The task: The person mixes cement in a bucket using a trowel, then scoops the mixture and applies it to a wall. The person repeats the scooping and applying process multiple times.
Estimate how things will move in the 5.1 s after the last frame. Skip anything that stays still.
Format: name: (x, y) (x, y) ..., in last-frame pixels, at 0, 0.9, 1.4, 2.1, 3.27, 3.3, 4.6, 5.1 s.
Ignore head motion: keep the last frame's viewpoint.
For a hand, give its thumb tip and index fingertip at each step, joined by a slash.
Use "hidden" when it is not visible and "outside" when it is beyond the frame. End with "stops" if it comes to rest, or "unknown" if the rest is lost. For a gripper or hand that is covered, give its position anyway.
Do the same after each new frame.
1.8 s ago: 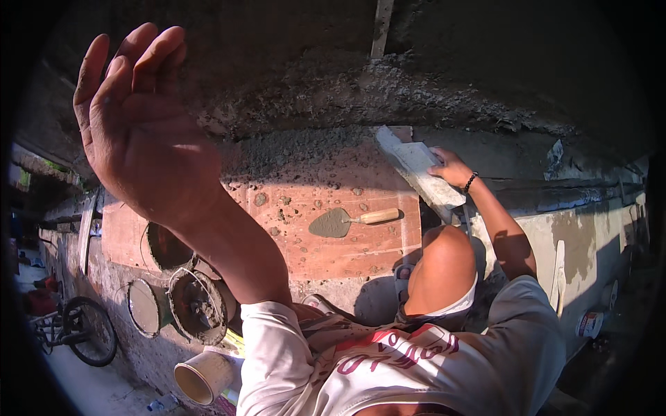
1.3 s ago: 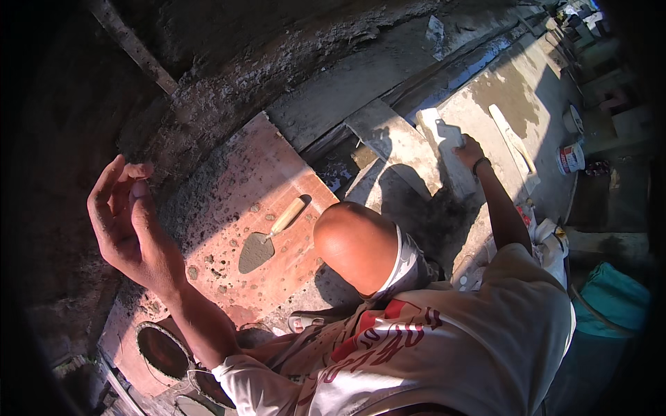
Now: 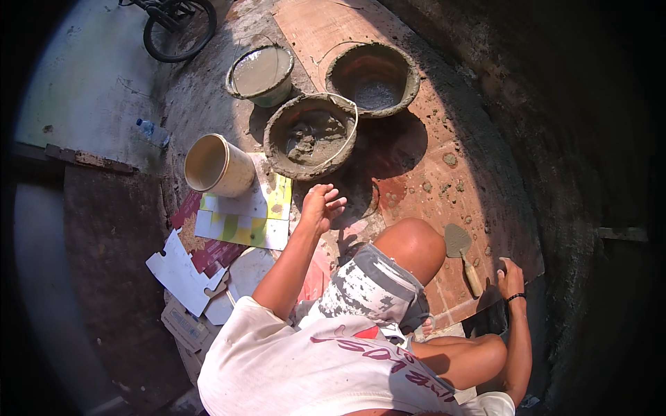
wooden-handled trowel: (463, 256) (459, 256) (457, 262) (489, 250) (490, 245) (489, 246) (486, 262) (484, 259)
cream plastic pail: (219, 166) (217, 167) (218, 170) (219, 165) (225, 153) (225, 153) (244, 144) (243, 143)
left hand: (327, 184)/(328, 186) (212, 174)/(206, 177) (225, 187)/(203, 176) (207, 177)/(208, 182) (195, 167)/(199, 164) (195, 165)/(199, 162) (216, 138)/(222, 126) (216, 138)/(223, 126)
right hand: (503, 273)/(504, 261) (463, 291)/(472, 280) (461, 295)/(470, 288) (492, 284)/(499, 277) (494, 277)/(502, 271) (494, 277)/(501, 271) (486, 292)/(495, 284) (485, 289)/(494, 281)

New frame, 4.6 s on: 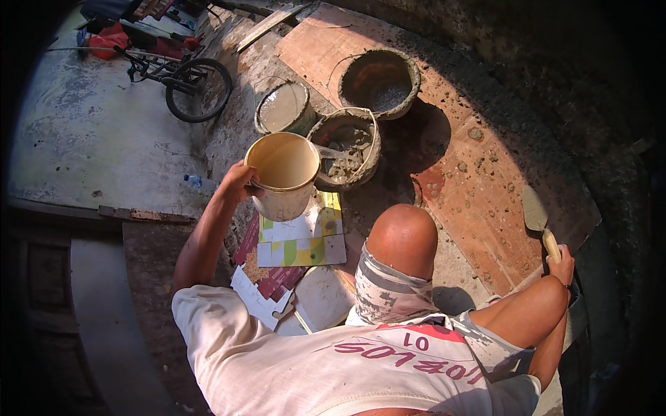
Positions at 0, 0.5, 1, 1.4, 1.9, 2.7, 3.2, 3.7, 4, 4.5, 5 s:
wooden-handled trowel: (542, 226) (540, 224) (538, 222) (537, 222) (542, 220) (546, 238) (552, 282) (542, 260) (545, 229) (541, 233) (562, 263)
cream plastic pail: (283, 174) (282, 174) (283, 172) (283, 174) (275, 190) (280, 199) stops
cement bucket with white handle: (346, 149) (346, 149) (346, 149) (346, 149) (346, 149) (347, 148) (344, 153) (337, 168) (343, 176) (347, 179) (347, 179)
cement-crusted pale bucket: (379, 84) (379, 84) (379, 84) (379, 84) (379, 84) (379, 84) (379, 84) (379, 84) (379, 84) (353, 100) (353, 75)
left hand: (257, 174)/(260, 163) (257, 174)/(260, 163) (258, 172)/(262, 161) (257, 172)/(260, 166) (255, 207)/(259, 203) (320, 130)/(313, 113) (326, 126)/(329, 117) (304, 153)/(307, 154) (308, 180)/(306, 180) (368, 128)/(367, 118) (344, 69)/(345, 69)
right hand: (551, 259)/(557, 248) (549, 256)/(556, 244) (548, 253)/(555, 242) (546, 255)/(554, 243) (556, 253)/(561, 241) (554, 273)/(563, 261) (550, 325)/(558, 322) (547, 296)/(551, 289) (554, 267)/(561, 255) (552, 270)/(560, 259) (567, 302)/(575, 296)

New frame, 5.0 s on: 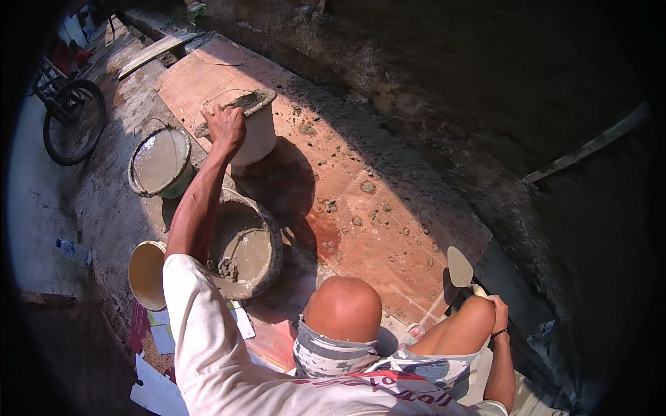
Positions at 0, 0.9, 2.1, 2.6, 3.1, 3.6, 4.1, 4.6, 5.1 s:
wooden-handled trowel: (466, 280) (381, 210) (245, 251) (261, 223) (260, 230) (269, 252) (282, 260) (278, 270) (268, 245)
cement bucket with white handle: (239, 248) (234, 248) (247, 249) (254, 253) (258, 253) stops
left hand: (236, 119)/(236, 119) (195, 238)/(189, 243) (211, 243)/(202, 232) (223, 264)/(216, 247) (224, 260)/(221, 242) (229, 271)/(213, 249) (238, 274)/(221, 256) (238, 273)/(221, 255) (233, 278)/(216, 259)
right hand: (482, 305)/(487, 299) (413, 248)/(414, 237) (272, 250)/(262, 241) (300, 233)/(290, 221) (286, 238)/(286, 235) (311, 251)/(301, 241) (306, 265)/(305, 254) (306, 285)/(306, 280) (315, 248)/(299, 237)

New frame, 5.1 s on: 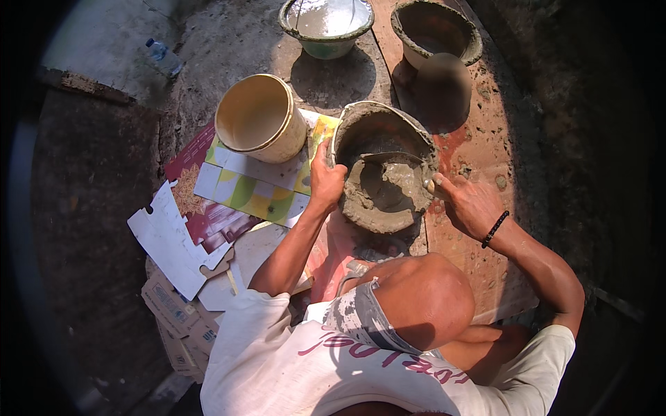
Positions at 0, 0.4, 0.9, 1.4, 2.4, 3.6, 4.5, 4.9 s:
wooden-handled trowel: (408, 163) (407, 160) (419, 138) (411, 179) (381, 194) (400, 131) (383, 169) (417, 131)
left hand: (341, 167)/(334, 138) (348, 166)/(342, 138) (356, 168)/(351, 136) (339, 171)/(332, 142) (338, 173)/(330, 146) (339, 173)/(333, 144) (349, 152)/(354, 123) (357, 160)/(354, 128)
right hand: (450, 200)/(443, 179) (435, 186)/(427, 169) (442, 166)/(440, 155) (428, 194)/(423, 179) (393, 218)/(392, 212) (425, 152)/(427, 147) (409, 184)/(401, 173) (450, 161)/(442, 140)

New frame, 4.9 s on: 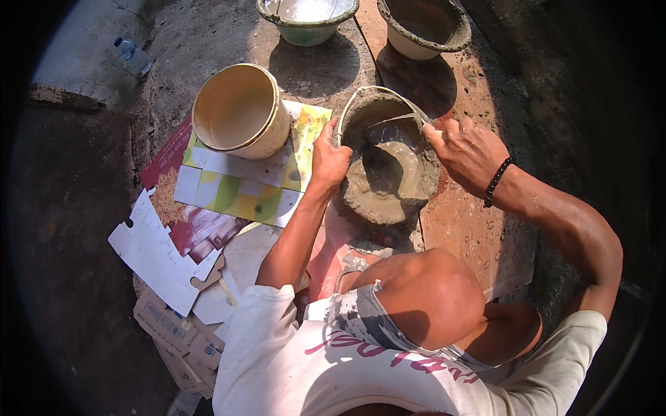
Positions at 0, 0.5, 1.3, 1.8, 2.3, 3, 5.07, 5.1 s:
wooden-handled trowel: (413, 120) (402, 132) (423, 181) (409, 204) (402, 140) (412, 151) (469, 170) (468, 175)
cement bucket with white handle: (387, 157) (390, 165) (386, 169) (380, 170) (374, 167) (378, 166) (386, 167) (386, 168)
left hand: (347, 151)/(341, 118) (356, 171)/(344, 140) (353, 185)/(342, 150) (338, 180)/(329, 148) (332, 175)/(321, 145) (333, 172)/(324, 141) (353, 193)/(328, 163) (353, 193)/(328, 163)
right hand: (449, 149)/(440, 128) (422, 153)/(424, 153) (453, 200)/(441, 196) (429, 229)/(417, 219) (435, 174)/(419, 151) (442, 176)/(437, 165) (486, 215)/(484, 192) (489, 215)/(486, 194)

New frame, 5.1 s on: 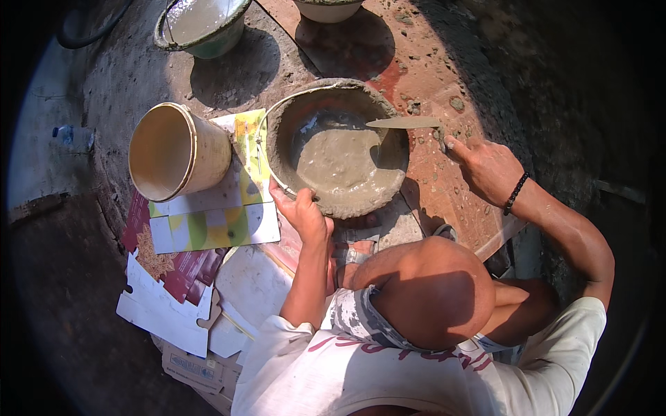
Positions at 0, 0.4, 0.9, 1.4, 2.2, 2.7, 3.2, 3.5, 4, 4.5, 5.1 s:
wooden-handled trowel: (430, 126) (383, 166) (420, 204) (363, 176) (336, 106) (332, 132) (353, 107) (332, 120) (342, 151) (371, 154) (367, 123)
cement bucket with white handle: (337, 148) (336, 152) (337, 150) (336, 150) (335, 148) (342, 134) (353, 135) (354, 137) (350, 138) (356, 136) (358, 149)
left hand: (310, 188)/(276, 166) (310, 181)/(279, 166) (330, 220)/(334, 219) (337, 215)/(334, 220) (324, 195)/(294, 176) (300, 150)/(285, 115) (320, 125)/(301, 106) (320, 120)/(308, 107) (313, 125)/(305, 108) (318, 139)/(301, 115) (320, 164)/(305, 138)
right hand: (469, 164)/(459, 141) (422, 206)/(421, 184) (447, 232)/(444, 229) (387, 200)/(390, 196) (360, 132)/(359, 128) (361, 140)/(367, 138) (402, 111)/(395, 104) (362, 121)/(360, 118) (370, 145)/(375, 139) (409, 157)/(403, 149) (399, 138)/(398, 130)

